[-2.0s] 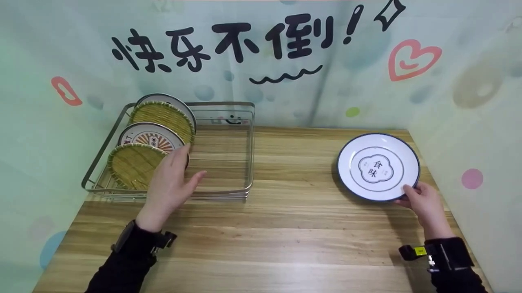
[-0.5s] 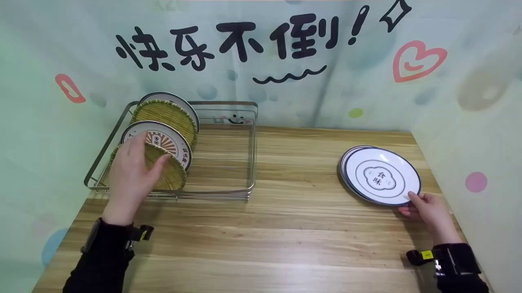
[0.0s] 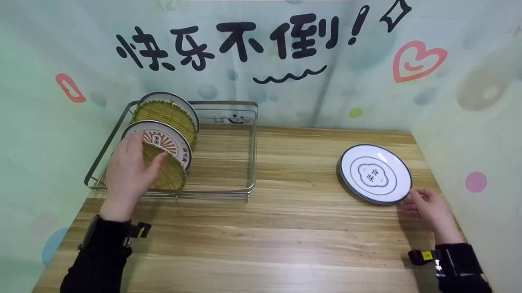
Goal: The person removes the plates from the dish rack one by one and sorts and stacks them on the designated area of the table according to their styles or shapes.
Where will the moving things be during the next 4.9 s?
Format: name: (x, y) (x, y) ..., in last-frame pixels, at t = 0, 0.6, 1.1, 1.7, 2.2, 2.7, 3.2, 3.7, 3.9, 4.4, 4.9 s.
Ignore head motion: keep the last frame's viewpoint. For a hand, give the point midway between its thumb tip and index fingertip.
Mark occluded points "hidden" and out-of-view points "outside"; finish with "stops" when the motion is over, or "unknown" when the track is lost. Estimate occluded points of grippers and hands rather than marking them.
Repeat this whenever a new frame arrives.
round woven bamboo plate: (150, 168) (150, 168) (150, 168) (150, 168) (151, 167) (153, 170) (162, 169) (171, 165) (174, 163) (184, 158) (189, 153)
left hand: (153, 136) (153, 138) (152, 139) (148, 139) (145, 139) (145, 146) (146, 146) (151, 141) (152, 139) (159, 134) (160, 129)
right hand: (409, 184) (408, 177) (400, 175) (391, 176) (388, 177) (386, 176) (384, 177) (375, 176) (371, 175) (366, 174) (360, 173)

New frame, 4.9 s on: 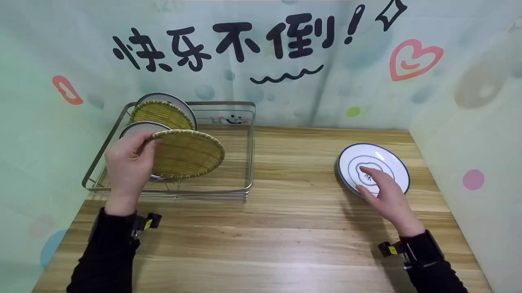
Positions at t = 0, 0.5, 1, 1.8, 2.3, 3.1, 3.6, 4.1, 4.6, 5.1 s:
round woven bamboo plate: (185, 154) (190, 152) (202, 153) (224, 153) (239, 153) (262, 156) (273, 162) (278, 166) (288, 160) (298, 158)
left hand: (157, 130) (161, 128) (170, 129) (192, 128) (207, 127) (230, 130) (243, 135) (249, 141) (246, 141) (232, 147)
right hand: (358, 172) (350, 172) (342, 172) (327, 169) (313, 169) (299, 168) (304, 168) (310, 167) (320, 161) (327, 159)

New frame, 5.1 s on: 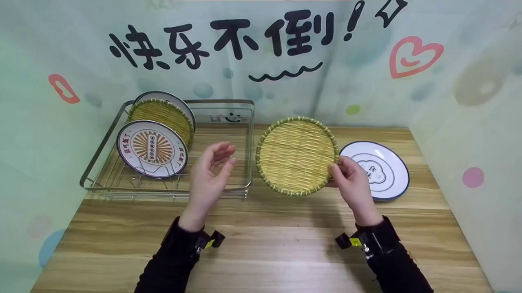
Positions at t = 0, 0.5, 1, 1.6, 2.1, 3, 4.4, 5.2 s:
round woven bamboo plate: (297, 156) (300, 159) (299, 162) (297, 165) (295, 167) (294, 169) stops
left hand: (231, 146) (226, 151) (227, 155) (219, 159) (212, 159) (196, 159) (174, 146) (166, 137)
right hand: (326, 158) (327, 161) (325, 165) (323, 166) (320, 166) (317, 168) (325, 167) (329, 163)

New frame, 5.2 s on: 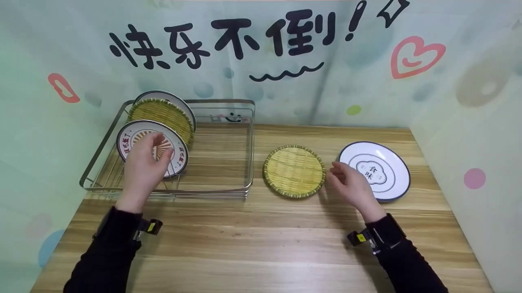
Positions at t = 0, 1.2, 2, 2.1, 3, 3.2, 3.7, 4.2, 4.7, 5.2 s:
white plate with orange sunburst: (153, 148) (153, 148) (153, 148) (153, 148) (154, 149) (153, 149) (153, 151) (154, 152) (161, 148) (169, 134)
left hand: (166, 137) (161, 122) (160, 118) (160, 117) (157, 119) (158, 120) (155, 122) (154, 126) (148, 120) (145, 106)
right hand: (329, 163) (333, 162) (345, 163) (347, 164) (355, 169) (355, 168) (354, 167) (348, 167) (346, 168) (344, 170)

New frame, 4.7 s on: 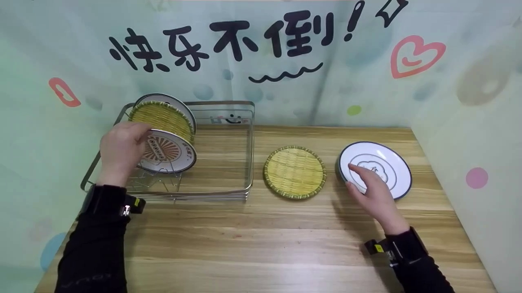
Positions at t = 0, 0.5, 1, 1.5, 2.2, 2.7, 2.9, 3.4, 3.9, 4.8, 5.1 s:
white plate with orange sunburst: (161, 151) (169, 137) (181, 135) (193, 135) (212, 140) (227, 143) (233, 146) (245, 151) (259, 154) (283, 151) (290, 148)
left hand: (148, 123) (145, 109) (154, 105) (160, 105) (177, 111) (192, 113) (200, 117) (212, 121) (225, 125) (237, 139) (234, 146)
right hand: (347, 169) (344, 170) (341, 171) (335, 171) (320, 171) (307, 169) (300, 169) (287, 169) (288, 170) (313, 161) (319, 158)

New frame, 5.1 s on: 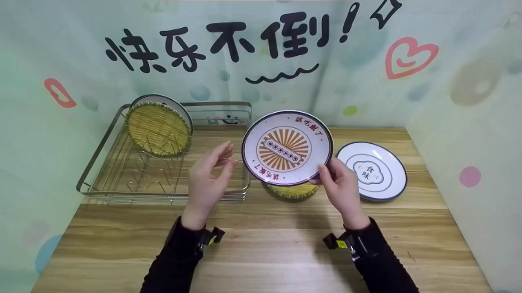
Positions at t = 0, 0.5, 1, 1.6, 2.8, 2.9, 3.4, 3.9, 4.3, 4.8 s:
white plate with orange sunburst: (287, 148) (304, 146) (319, 145) (339, 149) (369, 159) (371, 160) (374, 166) (375, 170) (374, 172) (369, 171)
left hand: (231, 147) (227, 155) (221, 161) (207, 170) (194, 172) (193, 172) (185, 173) (182, 171) (176, 162) (169, 150)
right hand: (316, 158) (331, 158) (344, 160) (363, 163) (390, 172) (392, 173) (394, 178) (395, 180) (394, 183) (396, 184)

